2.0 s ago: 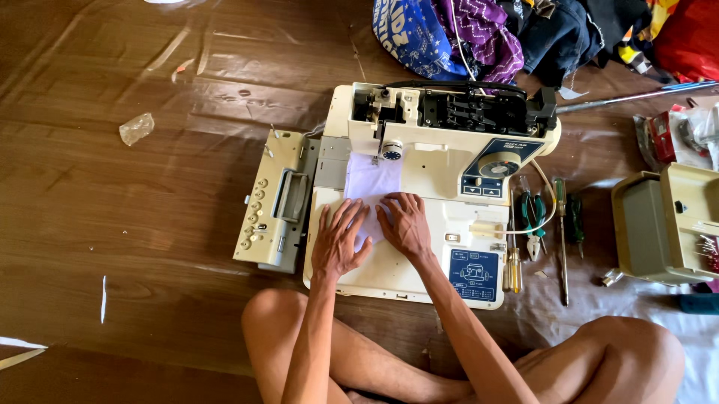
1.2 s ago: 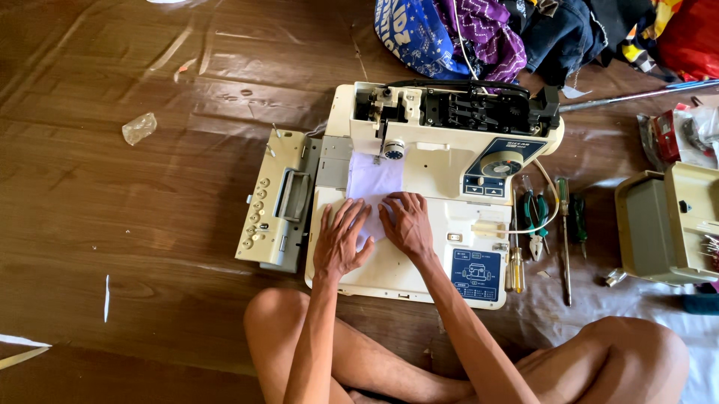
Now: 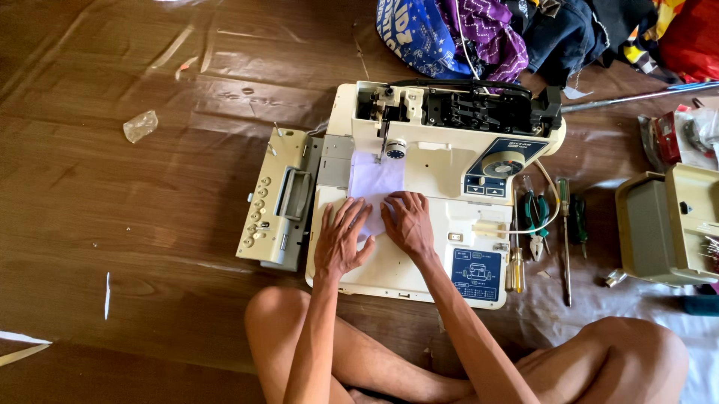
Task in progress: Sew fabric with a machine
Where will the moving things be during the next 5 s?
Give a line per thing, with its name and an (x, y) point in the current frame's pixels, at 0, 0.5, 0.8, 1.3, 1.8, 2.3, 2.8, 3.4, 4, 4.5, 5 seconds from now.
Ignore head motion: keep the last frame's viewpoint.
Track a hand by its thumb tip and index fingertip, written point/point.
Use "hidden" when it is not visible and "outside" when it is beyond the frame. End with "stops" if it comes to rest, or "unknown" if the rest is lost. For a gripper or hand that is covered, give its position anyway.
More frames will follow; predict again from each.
pale lavender fabric piece: (375, 194) (375, 193) (375, 193) (374, 190) (370, 184) (371, 182) (371, 180) (371, 179) (374, 182) stops
right hand: (382, 204)/(385, 201) (382, 205)/(385, 201) (384, 205)/(386, 201) (384, 205)/(385, 201) (386, 204)/(385, 203) (386, 203)/(385, 203) (386, 204)/(385, 203) (386, 203)/(385, 203) (394, 158)/(410, 151) (396, 162)/(412, 158) (473, 178)/(522, 184)

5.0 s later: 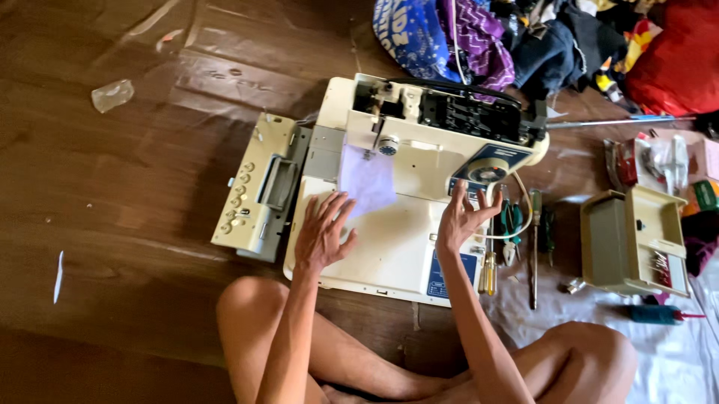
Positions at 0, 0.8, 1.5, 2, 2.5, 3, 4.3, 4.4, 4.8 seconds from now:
right hand: (459, 182)/(504, 191) (479, 164)/(502, 175) (475, 168)/(510, 169) (383, 172)/(402, 160) (378, 159)/(396, 155) (369, 196)/(372, 197) stops

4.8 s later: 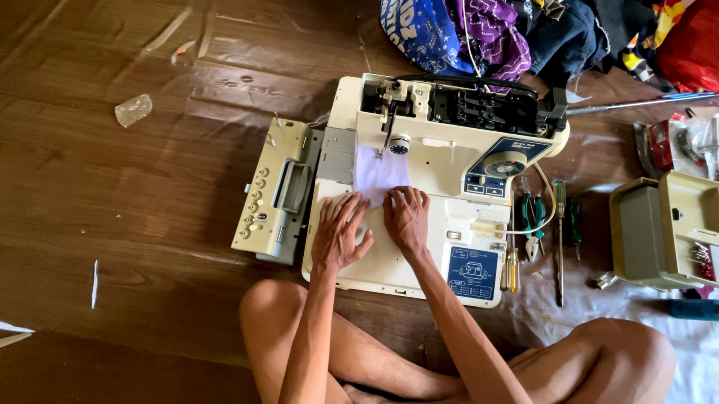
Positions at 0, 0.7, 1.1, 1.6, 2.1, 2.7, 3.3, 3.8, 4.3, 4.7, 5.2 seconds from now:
right hand: (388, 196)/(388, 197) (389, 196)/(389, 197) (388, 196)/(389, 197) (390, 196)/(389, 197) (394, 156)/(414, 142) (398, 152)/(412, 150) (488, 162)/(527, 179) (491, 161)/(527, 164) (487, 163)/(530, 161) (444, 169)/(449, 162) (429, 140)/(428, 130)

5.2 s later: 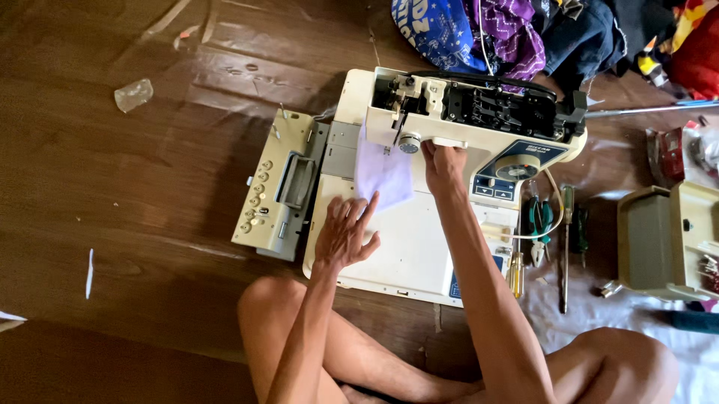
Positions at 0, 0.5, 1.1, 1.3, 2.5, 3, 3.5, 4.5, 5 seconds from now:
pale lavender fabric piece: (383, 174) (383, 195) (380, 194) (380, 193) (380, 191) (380, 189) (380, 187) stops
right hand: (439, 138)/(438, 128) (431, 134)/(436, 130) (403, 152)/(413, 143) (405, 149)/(411, 146) (388, 206)/(387, 202) stops

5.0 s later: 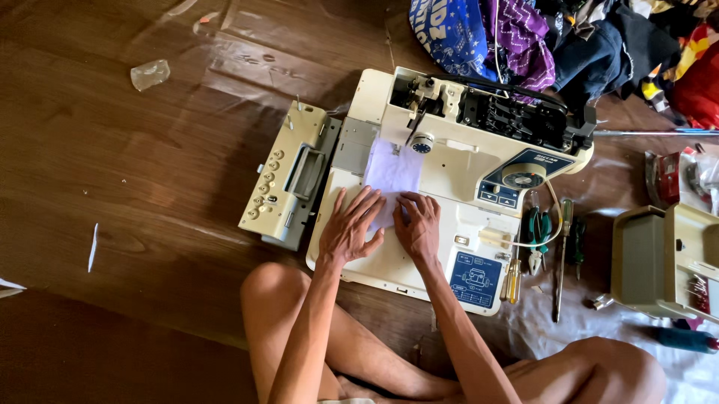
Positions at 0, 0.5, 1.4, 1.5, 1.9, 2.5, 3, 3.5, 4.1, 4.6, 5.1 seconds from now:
pale lavender fabric piece: (391, 182) (391, 180) (393, 179) (394, 179) (396, 178) (397, 177) (397, 176) (398, 174) (399, 172) stops
right hand: (399, 205)/(397, 200) (399, 205)/(397, 200) (402, 205)/(400, 201) (419, 204)/(417, 196) (492, 190)/(502, 193) (493, 187)/(497, 190) (493, 188)/(497, 191) (493, 189)/(497, 192) (495, 190)/(498, 191) (495, 190)/(498, 191) (495, 188)/(505, 190)

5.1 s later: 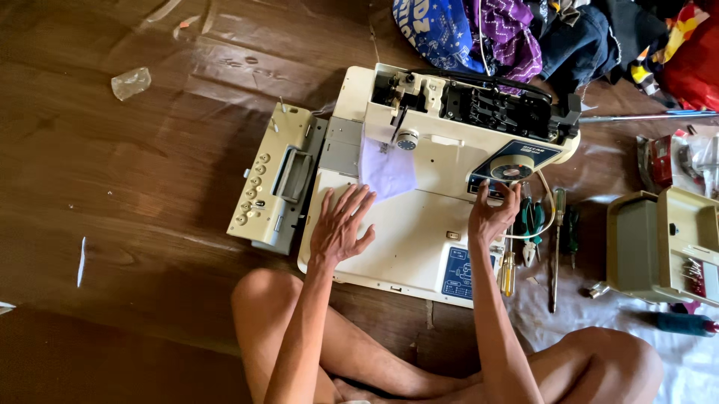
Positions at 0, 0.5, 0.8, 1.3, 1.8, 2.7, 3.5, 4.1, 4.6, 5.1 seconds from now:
pale lavender fabric piece: (389, 168) (389, 167) (389, 167) (389, 165) (385, 164) (384, 167) (376, 201) stops
right hand: (485, 182)/(495, 182) (390, 198)/(396, 179) (390, 201)/(394, 187) (395, 190)/(398, 179) (405, 149)/(416, 150) (436, 151)/(438, 147) (426, 144)/(415, 146) (419, 163)/(414, 165) (503, 156)/(530, 170) (500, 157)/(533, 170)

